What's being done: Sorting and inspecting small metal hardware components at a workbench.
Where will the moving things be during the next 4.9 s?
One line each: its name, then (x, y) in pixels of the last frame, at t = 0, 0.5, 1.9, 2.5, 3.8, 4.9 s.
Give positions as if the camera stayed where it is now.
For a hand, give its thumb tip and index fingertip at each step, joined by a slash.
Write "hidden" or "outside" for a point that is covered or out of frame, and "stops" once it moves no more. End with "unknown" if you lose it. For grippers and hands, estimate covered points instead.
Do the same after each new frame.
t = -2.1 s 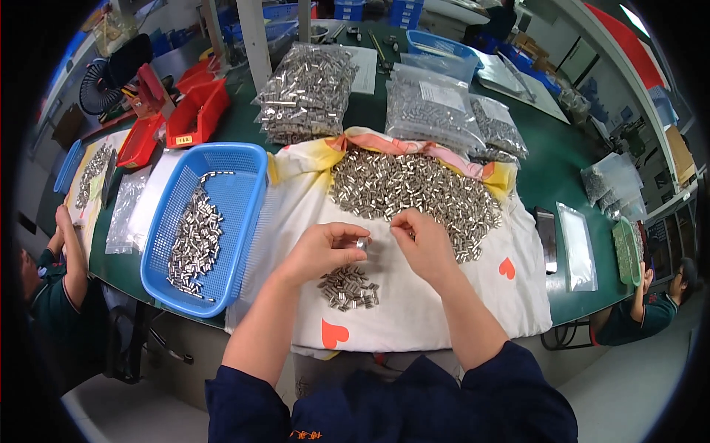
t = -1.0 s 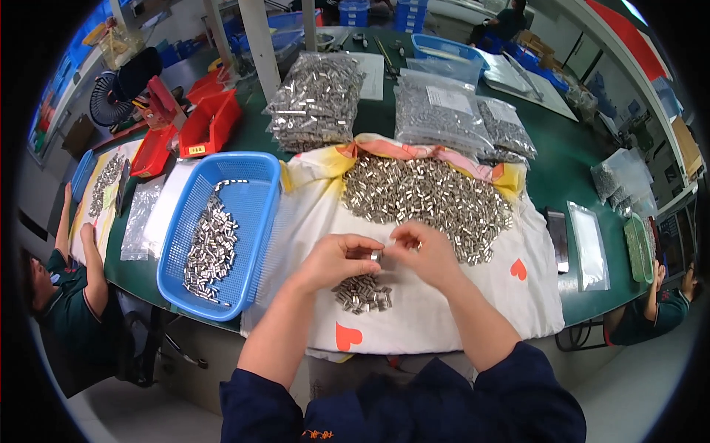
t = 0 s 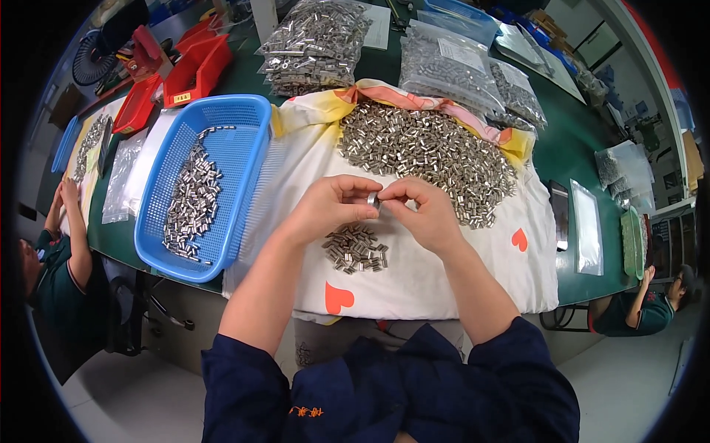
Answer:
silver metal ring gauge: (374, 200) (372, 199) (371, 197) (372, 217) (371, 201) (371, 198)
small metal sleeve: hidden hidden hidden (399, 179) (377, 202) (378, 196)
left hand: (374, 211)/(379, 190) (375, 213)/(378, 192) (373, 209)/(377, 188) (372, 232)/(377, 212) (367, 214)/(373, 192) (372, 211)/(377, 190)
right hand: (390, 204)/(388, 198) (385, 209)/(388, 201) (383, 206)/(386, 200) (400, 181)/(400, 174) (382, 208)/(384, 201) (386, 206)/(384, 199)

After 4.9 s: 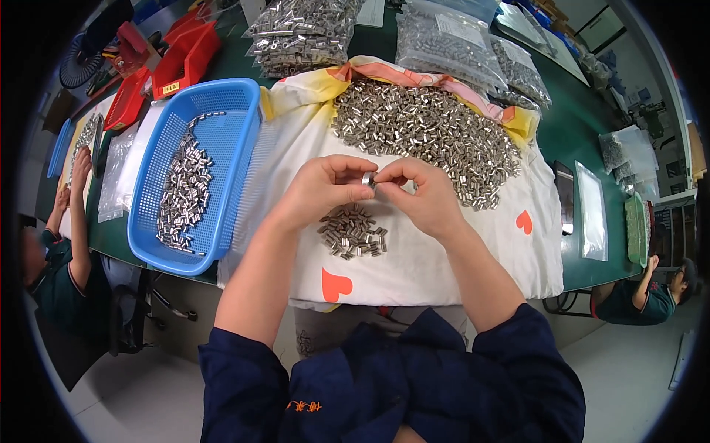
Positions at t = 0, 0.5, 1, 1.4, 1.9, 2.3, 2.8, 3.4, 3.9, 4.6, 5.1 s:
silver metal ring gauge: (368, 179) (368, 181) (373, 201) (365, 187) (370, 179) (367, 181) (367, 189) (387, 197) (386, 203) (382, 174) (391, 173)
small metal sleeve: hidden hidden hidden (396, 164) (375, 179) (373, 180) hidden hidden hidden hidden hidden
left hand: (369, 192)/(374, 170) (370, 195)/(373, 175) (372, 217)/(377, 195) (369, 203)/(375, 179) (371, 192)/(374, 170) (366, 193)/(369, 173) (365, 201)/(371, 179) (380, 213)/(385, 188) (383, 219)/(389, 199) (381, 190)/(385, 171) (387, 190)/(385, 168)
right hand: (384, 188)/(382, 180) (380, 193)/(383, 183) (417, 184)/(417, 177) (404, 170)/(403, 163) (383, 188)/(384, 183) (379, 190)/(380, 186) (390, 176)/(393, 166) (407, 163)/(407, 159) (396, 173)/(397, 166) (395, 177)/(394, 172) (396, 185)/(397, 181)

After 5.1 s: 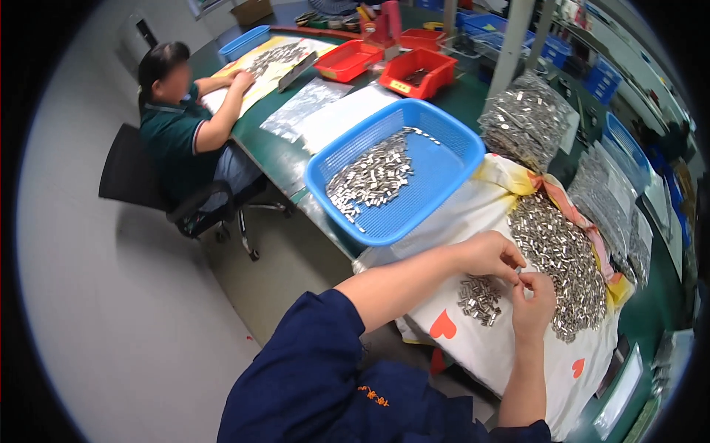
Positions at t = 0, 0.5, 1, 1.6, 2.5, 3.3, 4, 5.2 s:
silver metal ring gauge: (518, 271) (501, 262) (493, 270) (495, 278) (515, 265) (495, 271) (488, 293) (516, 259)
small metal sleeve: (521, 277) (508, 266) (497, 273) hidden hidden hidden hidden hidden
left hand: (510, 282)/(515, 265) (500, 270)/(506, 258) (489, 276)/(499, 266) (487, 288)/(500, 276) (507, 276)/(515, 262) (493, 281)/(501, 267) (481, 302)/(493, 289) (509, 274)/(514, 259)
right hand: (516, 282)/(519, 279) (508, 276)/(511, 272) (497, 278)/(500, 275) (527, 284)/(531, 283) (517, 274)/(520, 270) (502, 280)/(504, 275) (525, 288)/(529, 284) (531, 261)/(532, 257)

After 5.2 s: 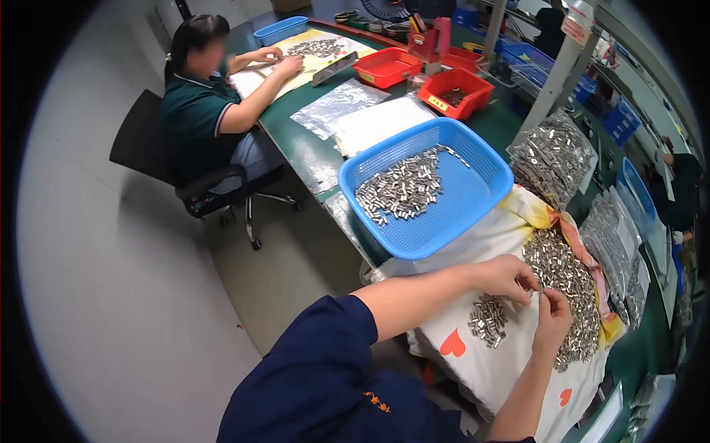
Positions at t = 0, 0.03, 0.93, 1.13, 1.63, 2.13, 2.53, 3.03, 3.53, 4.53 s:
silver metal ring gauge: (530, 290) (530, 290) (531, 292) (524, 299) (503, 306) (512, 315) (515, 309) (529, 292) (529, 292) (515, 283)
small metal sleeve: (540, 288) (539, 287) (534, 295) (527, 301) hidden hidden hidden hidden hidden hidden
small metal sleeve: hidden hidden hidden hidden hidden hidden hidden (533, 297) (533, 294) (518, 287)
left hand: (523, 303)/(528, 290) (523, 302)/(529, 289) (524, 301)/(531, 288) (517, 307)/(526, 296) (495, 316)/(507, 306) (501, 322)/(513, 312) (509, 317)/(521, 309) (521, 300)/(529, 289) (523, 301)/(531, 288) (514, 296)/(520, 282)
right hand: (543, 294)/(544, 290) (541, 295)/(542, 290) (531, 303)/(534, 299) (527, 305)/(530, 302) (548, 295)/(549, 290) (541, 307)/(542, 307) (540, 305)/(541, 306) (535, 300)/(537, 298) (528, 301)/(531, 297) (522, 298)/(523, 292)

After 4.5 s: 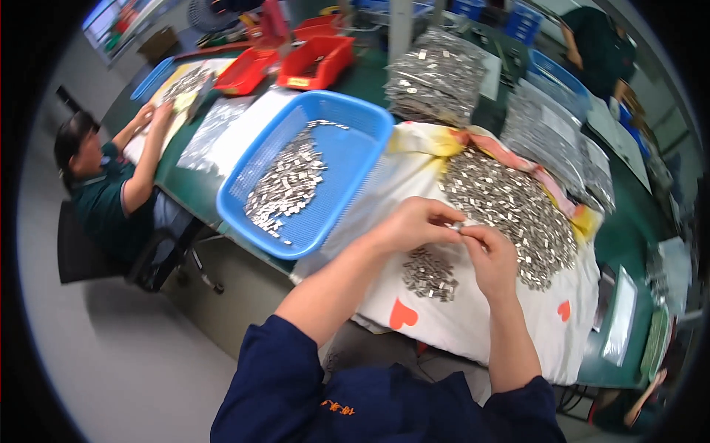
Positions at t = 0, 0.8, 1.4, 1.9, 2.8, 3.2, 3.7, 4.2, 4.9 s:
silver metal ring gauge: (457, 225) (448, 236) (423, 221) (418, 213) (463, 233) (460, 245) (455, 257) (448, 252) (481, 220)
left hand: (460, 239)/(463, 221) (442, 245)/(452, 230) (424, 233)/(430, 214) (422, 221)/(421, 207) (459, 245)/(461, 226) (455, 259)/(464, 241) (448, 268)/(459, 250) (447, 264)/(453, 246) (475, 234)/(481, 216)
right hand: (470, 238)/(469, 231) (496, 239)/(493, 237) (492, 231)/(490, 231) (448, 229)/(451, 227) (470, 233)/(470, 231) (469, 240)/(470, 236) (460, 235)/(463, 232) (458, 231)/(459, 227) (486, 230)/(487, 223)

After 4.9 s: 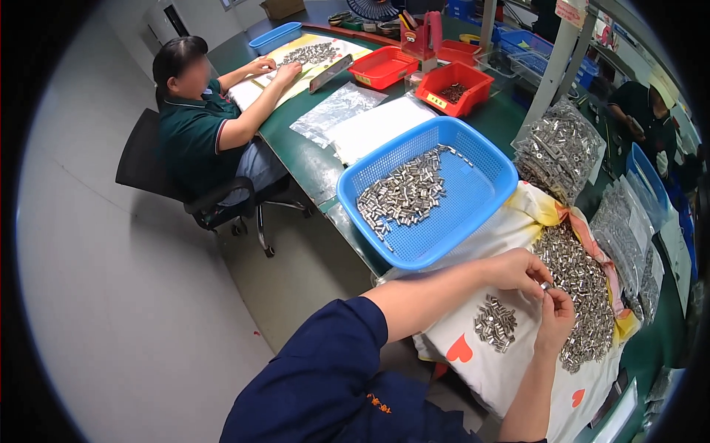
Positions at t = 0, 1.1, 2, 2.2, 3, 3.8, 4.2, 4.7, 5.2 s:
silver metal ring gauge: (546, 287) (510, 314) (532, 285) (532, 288) (524, 301) (515, 313) (518, 308) (532, 278) (530, 282)
small metal sleeve: hidden (566, 293) (542, 289) (537, 290) hidden hidden hidden hidden hidden
left hand: (537, 297)/(547, 283) (502, 320)/(518, 314) (525, 296)/(536, 284) (526, 294)/(539, 283) (520, 309)/(530, 297) (507, 322)/(519, 313) (509, 314)/(525, 305) (528, 285)/(537, 271) (526, 292)/(534, 278)
right hand: (545, 297)/(548, 291) (565, 297)/(564, 296) (542, 300)/(544, 294) (538, 298)/(541, 292) (540, 303)/(543, 298) (534, 298)/(539, 296) (534, 310)/(534, 308) (537, 292)/(540, 284) (536, 296)/(539, 294)

